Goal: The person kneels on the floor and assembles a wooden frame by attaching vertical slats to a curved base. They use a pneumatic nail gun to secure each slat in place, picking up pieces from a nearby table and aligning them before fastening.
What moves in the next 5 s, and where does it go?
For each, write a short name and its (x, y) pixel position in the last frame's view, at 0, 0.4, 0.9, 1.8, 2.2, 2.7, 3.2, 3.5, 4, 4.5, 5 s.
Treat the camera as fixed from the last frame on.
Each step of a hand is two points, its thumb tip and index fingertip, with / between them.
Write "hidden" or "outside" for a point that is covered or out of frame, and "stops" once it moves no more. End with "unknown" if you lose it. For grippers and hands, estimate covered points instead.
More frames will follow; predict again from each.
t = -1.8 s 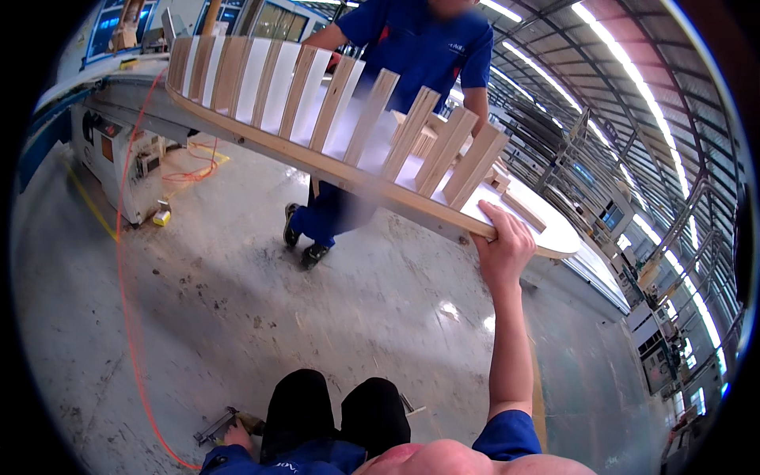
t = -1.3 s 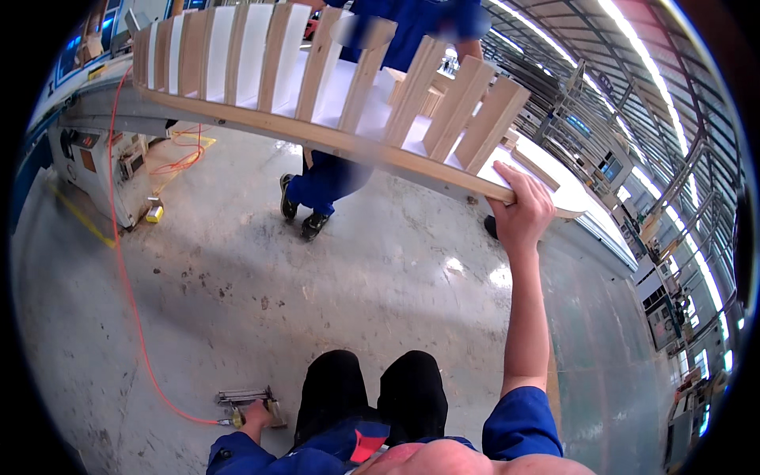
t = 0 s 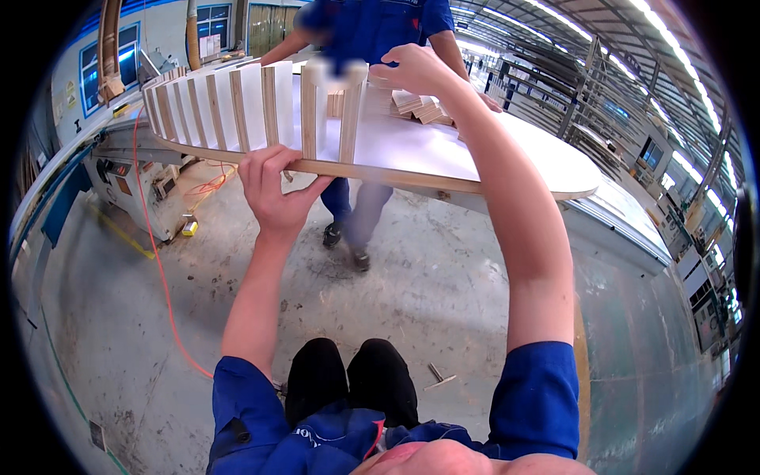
plywood slat: (382, 81) (385, 77) (416, 83) (418, 107) (413, 116) (421, 106) (419, 108) (417, 109) (417, 112) (421, 114) (425, 109)
left hand: (328, 171)/(299, 154) (325, 164)/(301, 147) (314, 160)/(292, 142) (324, 165)/(297, 139) (384, 157)/(400, 103) (354, 120)/(367, 103) (386, 143)/(397, 136) (382, 143)/(391, 141) (382, 146)/(392, 147) (383, 149)/(392, 136) (386, 141)/(396, 136)
right hand: (371, 73)/(388, 63) (378, 87)/(374, 72) (431, 110)/(427, 81) (395, 126)/(404, 116) (411, 137)/(394, 116) (421, 118)/(400, 105) (422, 118)/(404, 102) (419, 123)/(402, 103) (423, 127)/(402, 108) (428, 125)/(408, 100) (439, 121)/(413, 101)

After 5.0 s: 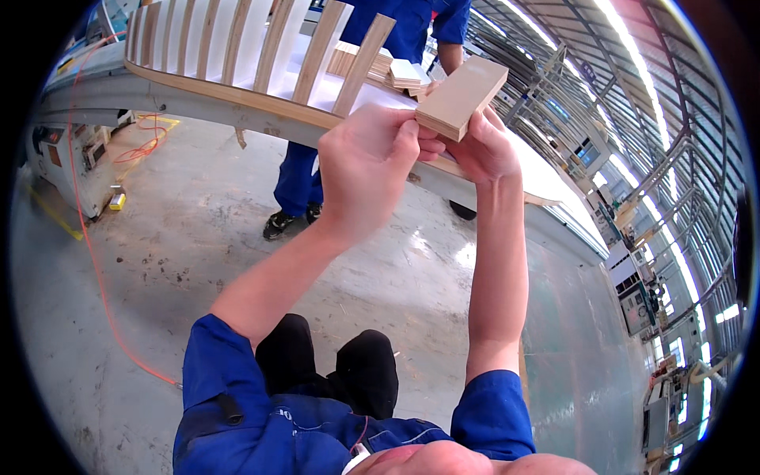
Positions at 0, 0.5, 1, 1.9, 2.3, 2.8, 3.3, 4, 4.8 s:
plywood slat: (462, 97) (461, 101) (459, 100) (456, 102) (435, 91) (422, 90) (406, 81) (409, 82) (413, 83)
left hand: (415, 122)/(424, 118) (410, 127)/(414, 105) (412, 129)/(421, 120) (413, 153)/(426, 138) (370, 179)/(380, 152) (345, 149)/(342, 109) (343, 140)/(333, 102) stops
right hand: (478, 116)/(434, 82) (479, 116)/(436, 87) (476, 113)/(435, 88) (467, 116)/(430, 89) (416, 102)/(413, 101) (388, 115)/(392, 99) (378, 132)/(382, 105) (376, 134)/(385, 119) (386, 133)/(391, 118)

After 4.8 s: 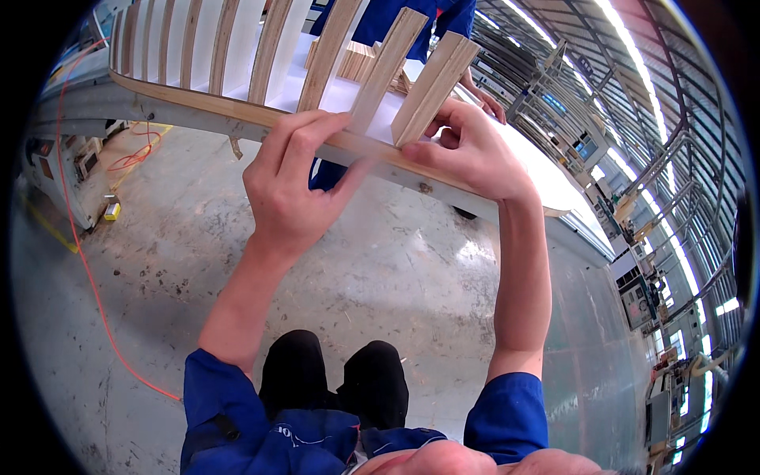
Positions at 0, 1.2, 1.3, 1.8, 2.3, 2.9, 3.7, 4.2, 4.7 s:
pneumatic nail gun: (250, 407) (250, 407) (250, 407) (250, 407) (250, 407) (250, 407) (250, 407) (221, 400) (219, 407)
plywood slat: (435, 90) (436, 89) (428, 90) (431, 93) (428, 93) (428, 98) (421, 101) (425, 105) (428, 109)
left hand: (360, 157)/(344, 120) (353, 156)/(342, 119) (356, 155)/(344, 118) (362, 157)/(357, 119) (382, 146)/(382, 131) (385, 146)/(384, 133) (298, 291)/(309, 274) (258, 397)/(250, 386) (225, 412)/(222, 411)
right hand: (406, 151)/(407, 129) (479, 22)/(480, 4) (461, 28)/(464, 13) (448, 37)/(454, 20) (445, 37)/(450, 19) (446, 36)/(451, 16) (447, 37)/(454, 13) unknown

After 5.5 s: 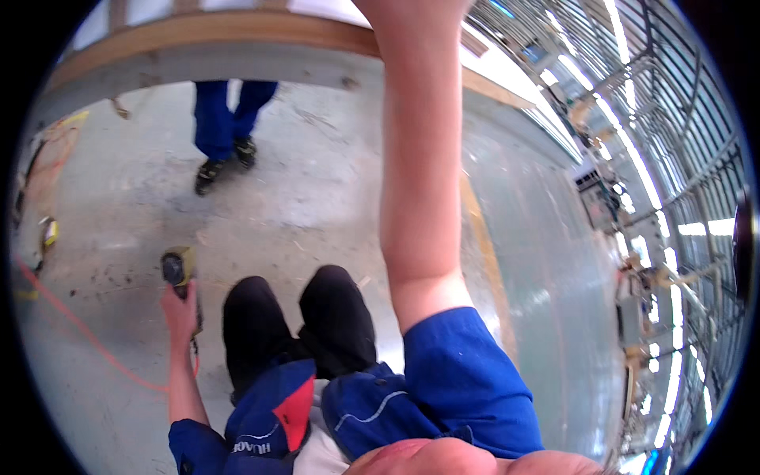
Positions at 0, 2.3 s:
left hand: (194, 282)/(186, 282) (242, 180)/(272, 159)

